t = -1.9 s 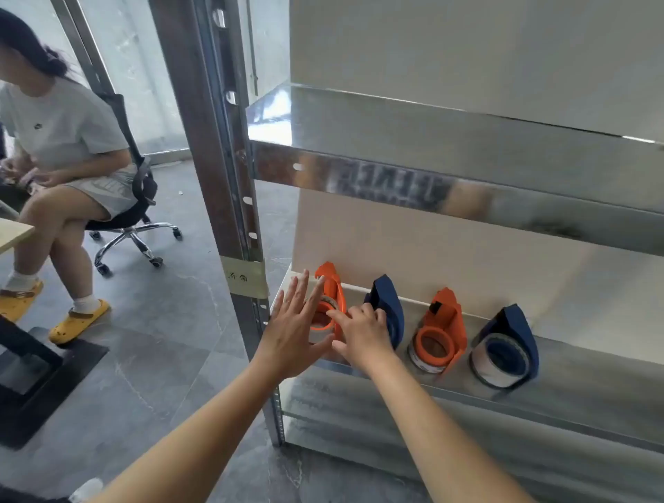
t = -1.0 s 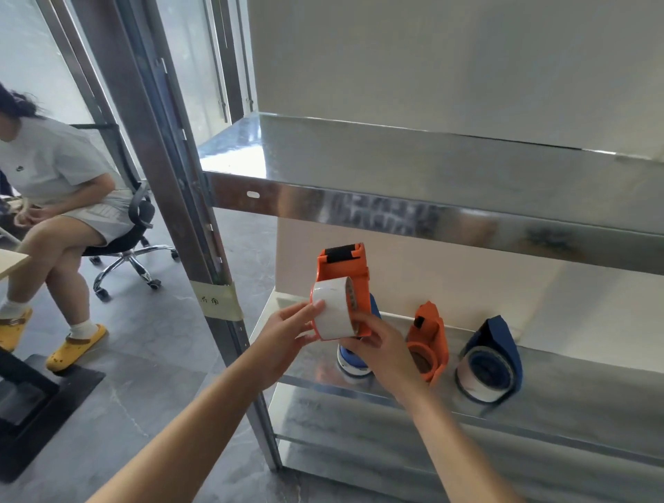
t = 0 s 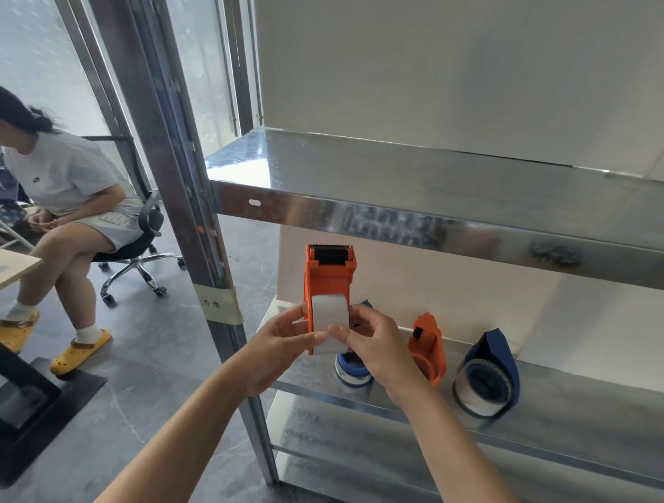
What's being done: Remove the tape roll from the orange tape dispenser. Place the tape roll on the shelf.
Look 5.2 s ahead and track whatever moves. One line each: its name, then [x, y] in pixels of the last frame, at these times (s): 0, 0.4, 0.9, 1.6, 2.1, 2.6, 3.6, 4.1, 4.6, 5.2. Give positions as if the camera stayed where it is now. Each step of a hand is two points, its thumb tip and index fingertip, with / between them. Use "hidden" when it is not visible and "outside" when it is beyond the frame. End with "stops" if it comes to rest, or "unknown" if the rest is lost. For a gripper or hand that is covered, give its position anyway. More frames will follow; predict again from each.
orange tape dispenser: [329, 294] [314, 290] [316, 293] [307, 322] [303, 329] [313, 352] stops
plain whitish tape roll: [330, 323] [368, 308] [401, 304] [402, 325] [399, 339] [406, 335] [489, 345] outside outside outside
left hand: [325, 337]/[334, 309] [314, 328]/[318, 302] [311, 326]/[315, 301] [289, 329]/[299, 327] [283, 337]/[297, 340] [328, 306]/[317, 290] [477, 347]/[473, 338] [658, 450]/[657, 437] outside outside
right hand: [327, 321]/[330, 310] [368, 310]/[369, 311] [403, 305]/[402, 304] [404, 323]/[402, 319] [403, 340]/[400, 331] [408, 335]/[408, 331] [488, 346]/[490, 352] outside outside outside

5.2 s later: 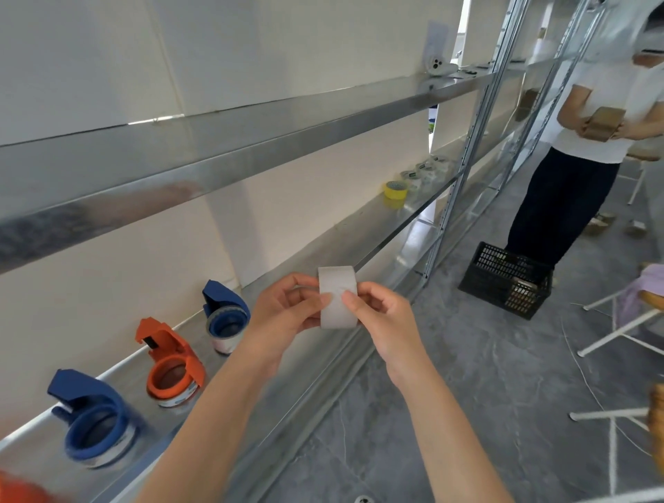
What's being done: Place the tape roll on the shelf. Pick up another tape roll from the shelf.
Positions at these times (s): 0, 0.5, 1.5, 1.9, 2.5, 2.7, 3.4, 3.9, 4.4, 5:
plain whitish tape roll: [337, 297] [431, 253] [511, 184] [503, 151] [482, 139] [480, 132] [466, 123] [463, 129] [447, 134] [436, 150]
left hand: [327, 297]/[326, 287] [419, 254]/[419, 246] [503, 186]/[503, 179] [494, 154]/[495, 149] [477, 140]/[477, 136] [474, 134]/[474, 131] [465, 121]/[463, 120] [462, 127]/[462, 125] [448, 132]/[447, 130] [439, 145]/[438, 142]
right hand: [343, 292]/[340, 296] [434, 251]/[429, 254] [513, 185]/[508, 187] [505, 152]/[501, 153] [486, 140]/[481, 143] [482, 134]/[479, 134] [467, 122]/[464, 125] [465, 127]/[462, 130] [453, 146]/[450, 146] [445, 164]/[441, 164]

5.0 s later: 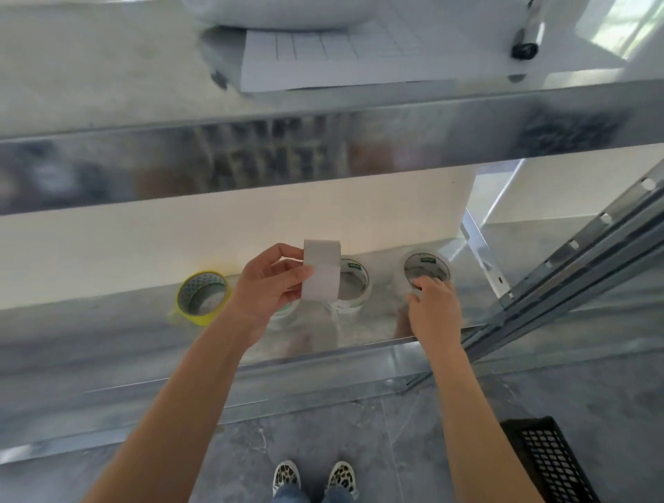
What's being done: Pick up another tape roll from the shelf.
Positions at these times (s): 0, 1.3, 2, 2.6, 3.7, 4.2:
plain whitish tape roll: [322, 271] [405, 250] [418, 278] [421, 313] [421, 313] hidden
clear tape roll with green print: [425, 274] [525, 270] [586, 345] [522, 294] [52, 352] outside
left hand: [311, 270]/[309, 263] [397, 251]/[395, 243] [418, 291]/[431, 281] [501, 332]/[508, 302] [40, 385]/[32, 367] outside
right hand: [417, 293]/[418, 283] [528, 304]/[523, 292] [581, 383]/[576, 370] [521, 324]/[519, 302] [86, 345]/[83, 336] outside

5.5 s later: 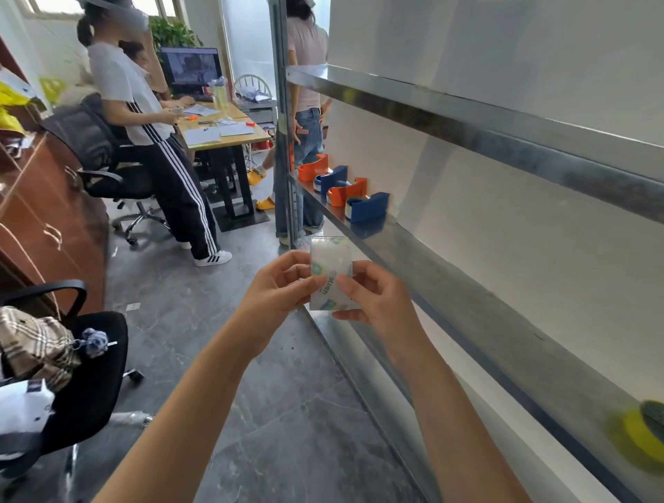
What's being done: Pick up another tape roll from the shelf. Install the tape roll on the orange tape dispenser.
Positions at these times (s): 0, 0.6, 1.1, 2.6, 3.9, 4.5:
clear tape roll with green print: [331, 273] [294, 231] [285, 170] [276, 139] [288, 123] [295, 129]
left hand: [325, 280]/[327, 269] [288, 235]/[289, 229] [280, 170]/[282, 169] [271, 138]/[277, 140] [283, 120]/[287, 121] [286, 120]/[298, 131]
right hand: [339, 274]/[340, 265] [299, 231]/[300, 227] [288, 171]/[290, 170] [277, 137]/[280, 138] [289, 122]/[292, 124] [296, 127]/[299, 128]

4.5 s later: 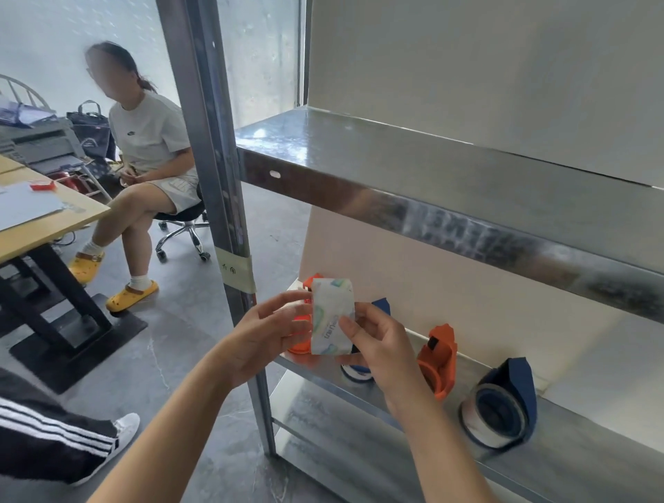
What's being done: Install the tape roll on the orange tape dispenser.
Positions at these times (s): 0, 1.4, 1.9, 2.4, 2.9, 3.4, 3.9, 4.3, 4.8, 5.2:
orange tape dispenser: [304, 322] [348, 311] [399, 309] [412, 318] [364, 339] [366, 409] [447, 427] [470, 416] [474, 451] [505, 425]
clear tape roll with green print: [332, 316] [388, 329] [401, 346] [408, 362] [351, 393] [346, 498] outside [456, 490] outside outside
left hand: [307, 310]/[318, 301] [354, 331]/[342, 302] [383, 332]/[397, 328] [393, 326]/[410, 327] [386, 430]/[384, 393] outside/[398, 485] outside outside/[497, 499] outside outside
right hand: [341, 316]/[336, 306] [396, 335]/[389, 321] [414, 349]/[402, 331] [413, 379]/[408, 354] [356, 432]/[362, 400] outside/[353, 500] outside outside/[458, 502] [579, 431]/[564, 452] outside

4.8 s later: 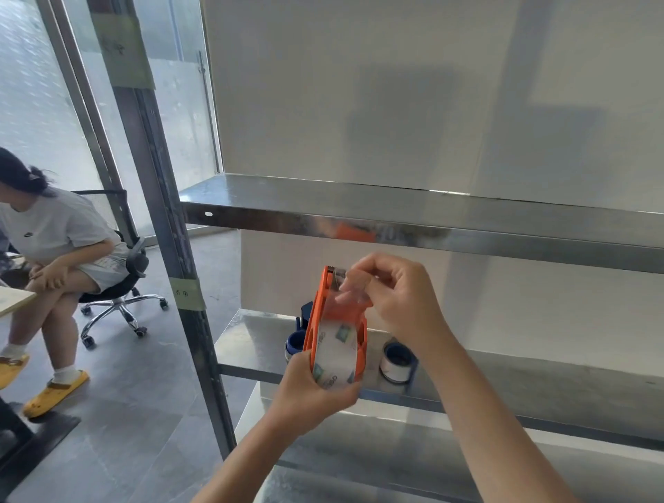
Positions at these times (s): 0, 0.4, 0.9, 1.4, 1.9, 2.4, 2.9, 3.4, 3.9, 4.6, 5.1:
orange tape dispenser: [337, 322] [343, 299] [332, 297] [341, 318] [334, 312] [329, 269] [317, 223] [313, 218] [293, 215] [330, 230] [326, 255]
clear tape roll with green print: [337, 354] [340, 333] [326, 327] [335, 352] [314, 345] [310, 310] [286, 266] [291, 253] [280, 247] [320, 261] [316, 285]
left hand: [365, 386]/[361, 362] [368, 360]/[362, 337] [345, 329]/[349, 322] [361, 353]/[355, 352] [336, 358]/[334, 359] [330, 339]/[327, 331] [295, 275]/[304, 278] [259, 228]/[270, 271] [240, 225]/[248, 262] [278, 250]/[300, 253] [273, 276]/[285, 277]
right hand: [347, 272]/[345, 283] [355, 195]/[352, 207] [353, 179]/[350, 190] [376, 156]/[373, 172] [405, 160]/[401, 176] [388, 180]/[386, 193] [344, 227]/[336, 234] [324, 230]/[313, 235] [331, 244]/[315, 232] [352, 273]/[355, 245] [355, 294]/[351, 264]

